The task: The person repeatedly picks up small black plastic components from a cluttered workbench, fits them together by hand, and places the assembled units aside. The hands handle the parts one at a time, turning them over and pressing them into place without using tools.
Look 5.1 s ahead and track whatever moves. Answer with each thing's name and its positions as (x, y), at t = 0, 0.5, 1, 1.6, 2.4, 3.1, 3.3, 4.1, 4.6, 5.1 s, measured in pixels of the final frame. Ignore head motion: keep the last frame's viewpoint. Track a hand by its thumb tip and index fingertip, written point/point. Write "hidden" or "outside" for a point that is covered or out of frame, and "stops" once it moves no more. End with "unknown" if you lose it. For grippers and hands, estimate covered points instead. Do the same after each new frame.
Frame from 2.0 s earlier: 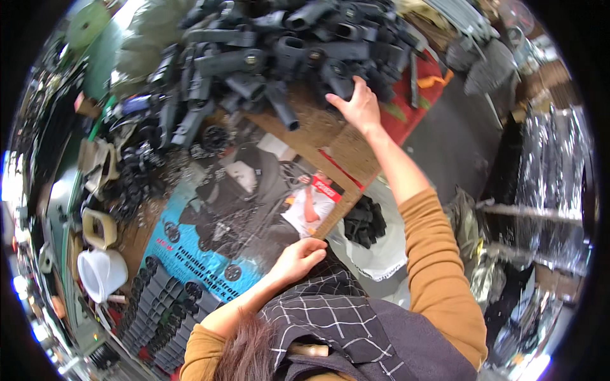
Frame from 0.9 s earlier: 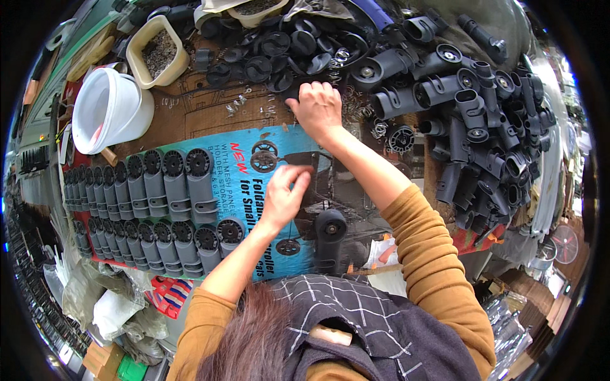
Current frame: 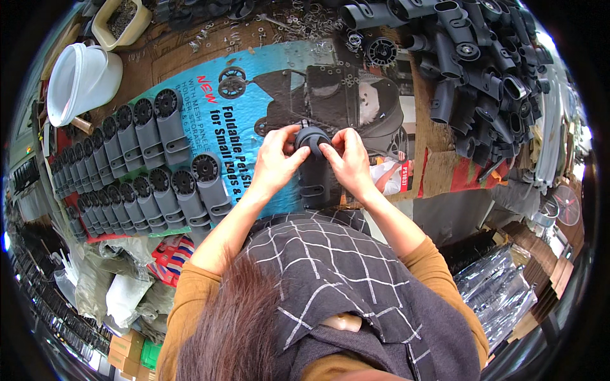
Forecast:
dark gray plastic joint housing: (314, 179) (312, 177) (315, 179) (305, 169) (321, 186) (388, 157) stops
dark gray plastic joint housing: (442, 100) (442, 100) (442, 100) (442, 100) (442, 100) (442, 100) (445, 92) (299, 173) stops
round black plastic cap: (312, 143) (312, 144) (311, 145) (309, 140) (329, 161) (394, 132) stops
round black plastic cap: hidden hidden hidden hidden hidden hidden hidden (278, 25) (274, 73) (296, 141)
left hand: (304, 150)/(294, 132) (303, 153)/(303, 128) (310, 161)/(299, 137) (261, 114)/(290, 107) (288, 118)/(317, 124) (322, 113)/(316, 112) (316, 115)/(314, 114) (302, 138)/(303, 122) (257, 97)/(256, 88) (286, 149)/(276, 146)
right hand: (324, 145)/(334, 138) (318, 145)/(321, 132) (313, 144)/(318, 134) (294, 191)/(303, 164) (323, 155)/(334, 153) (394, 129)/(426, 128) (435, 99)/(449, 103) (269, 31)/(274, 29) (282, 73)/(279, 72) (305, 149)/(316, 150)

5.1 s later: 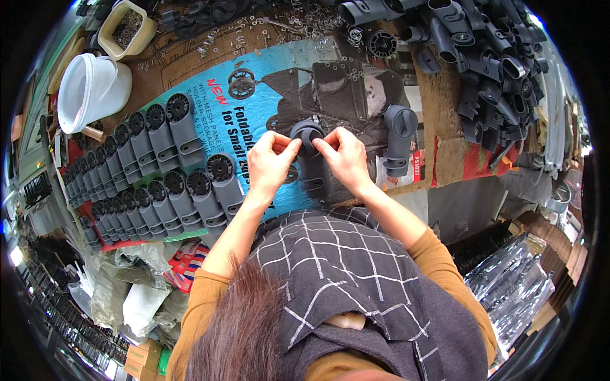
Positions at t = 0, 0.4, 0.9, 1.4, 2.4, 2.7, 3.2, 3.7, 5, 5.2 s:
dark gray plastic joint housing: (398, 145) (398, 145) (398, 145) (398, 145) (398, 145) (398, 145) (400, 140) (397, 199) hidden hidden
dark gray plastic joint housing: (312, 170) (313, 168) (315, 179) (316, 154) (328, 193) (321, 165) (327, 163) (364, 172) hidden hidden
dark gray plastic joint housing: hidden hidden hidden hidden hidden hidden hidden hidden (441, 30) (408, 62)
round black plastic cap: (308, 136) (308, 133) (308, 150) (306, 134) (326, 151) (323, 133) hidden hidden hidden hidden
left hand: (298, 145)/(289, 143) (302, 144)/(294, 122) (303, 163)/(299, 138) (312, 147)/(289, 126) (288, 122)/(319, 126) (275, 106)/(307, 109) (345, 157)/(316, 104) (378, 158)/(370, 116) (308, 127)/(308, 116) (324, 103)/(317, 87)
right hand: (317, 143)/(328, 144) (315, 138)/(317, 126) (314, 152)/(316, 138) (306, 153)/(322, 126) (333, 147)/(340, 151) (308, 183)/(335, 138) (372, 141)/(397, 131) (400, 199)/(387, 174) (434, 41)/(451, 39) (429, 93)/(411, 79)

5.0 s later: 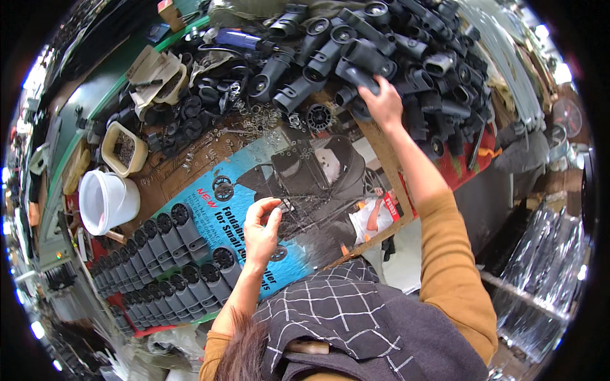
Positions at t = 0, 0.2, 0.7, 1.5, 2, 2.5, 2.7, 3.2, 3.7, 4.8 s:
dark gray plastic joint housing: (357, 78) (334, 128) (291, 240) (288, 233) (288, 233) (288, 233) (288, 233) (297, 243) (302, 251) (288, 243)
round black plastic cap: hidden hidden hidden (155, 109) (210, 134) (273, 200) (292, 241) (285, 217) (289, 229) (277, 215)
round black plastic cap: hidden hidden (235, 115) (239, 181) stops
round black plastic cap: hidden hidden hidden hidden (220, 149) (241, 158) stops
left hand: (279, 211)/(278, 202) (283, 189)/(277, 176) (280, 208)/(271, 197) (177, 107)/(158, 105) (225, 153)/(215, 133) (270, 208)/(266, 202) (286, 243)/(281, 239) (281, 223)/(275, 211) (294, 240)/(284, 221) (244, 206)/(271, 204)
right hand: (359, 90)/(375, 78) (363, 143)/(348, 138) (230, 120)/(232, 112) (258, 122)/(241, 98) (231, 128)/(229, 120) (289, 195)/(292, 193) (301, 236)/(311, 233) (294, 218)/(293, 207) (296, 228)/(298, 216) (289, 243)/(296, 227)

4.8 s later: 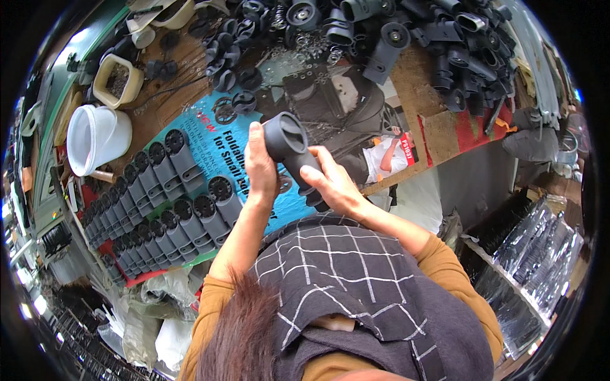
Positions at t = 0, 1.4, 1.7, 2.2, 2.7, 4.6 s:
dark gray plastic joint housing: (300, 167) (380, 139) stops
dark gray plastic joint housing: (386, 53) (386, 62) (287, 177) (290, 176) (292, 191) (300, 190)
round black plastic cap: (291, 132) (381, 119) stops
round black plastic cap: (244, 103) (244, 103) (244, 103) (249, 106) (287, 166) (293, 166)
left hand: (249, 125)/(280, 125) (288, 130)/(293, 125) (271, 143)/(271, 137) (277, 150)/(270, 141) (278, 159)/(277, 153) (287, 178)/(282, 153)
right hand: (300, 170)/(306, 154) (368, 69)/(383, 70) (297, 149)/(296, 147) (260, 112)/(256, 102) (290, 150)/(283, 147) (300, 169)/(298, 153)

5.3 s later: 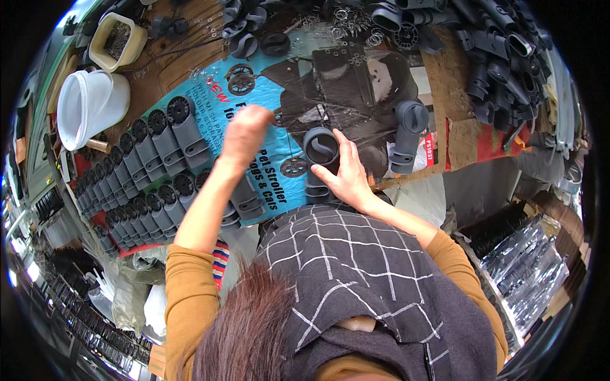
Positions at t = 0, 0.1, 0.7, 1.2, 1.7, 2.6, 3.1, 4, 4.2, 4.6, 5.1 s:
dark gray plastic joint housing: (407, 138) (407, 138) (407, 138) (407, 138) (407, 138) (403, 127) (411, 200) hidden hidden hidden hidden
dark gray plastic joint housing: (319, 171) (321, 171) (334, 161) (334, 166) (349, 191) (346, 154) (407, 178) hidden hidden hidden hidden
dark gray plastic joint housing: hidden hidden hidden hidden hidden hidden hidden (483, 90) (475, 71) (374, 105) (329, 154)
round black plastic cap: (321, 146) (320, 145) (335, 127) (335, 133) (348, 148) hidden hidden hidden hidden hidden hidden
left hand: (264, 120)/(267, 109) (241, 94)/(240, 84) (338, 135)/(315, 107) (292, 107)/(323, 112) (310, 117)/(337, 122) (359, 146)/(332, 100) (396, 155)/(396, 118) (319, 131)/(317, 115) (305, 127)/(304, 115) (352, 90)/(339, 85) (323, 139)/(314, 118)
right hand: (315, 168)/(340, 130) (313, 174)/(344, 135) (318, 184)/(331, 137) (323, 186)/(348, 129) (348, 144)/(356, 152) (395, 131)/(414, 124) (420, 208)/(411, 182) (468, 82)/(480, 86) (465, 73)/(477, 82) (381, 142)/(390, 131) (277, 53)/(272, 38)

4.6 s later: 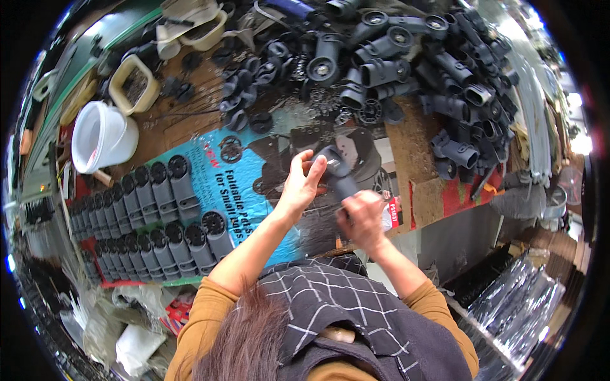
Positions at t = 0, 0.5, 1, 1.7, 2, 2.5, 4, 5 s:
dark gray plastic joint housing: (338, 176) (302, 219) (296, 231) (299, 228) (300, 231) (301, 234) (303, 239) (301, 221)
round black plastic cap: (261, 122) (260, 122) (290, 196) (293, 199) (295, 206) (294, 208) (296, 214) (296, 189)
left hand: (320, 164)/(312, 159) (296, 205)/(290, 187) (285, 202)/(281, 194) (286, 206)/(282, 188) (289, 214)/(286, 193) (292, 221)/(285, 200) (299, 230)/(289, 207) (259, 169)/(287, 174)
right hand: (345, 208)/(351, 197) (263, 128)/(260, 115) (301, 190)/(303, 190) (299, 201)/(302, 191) (300, 207)/(302, 195) (298, 208)/(301, 200) (293, 214)/(302, 208) (296, 231)/(304, 209)

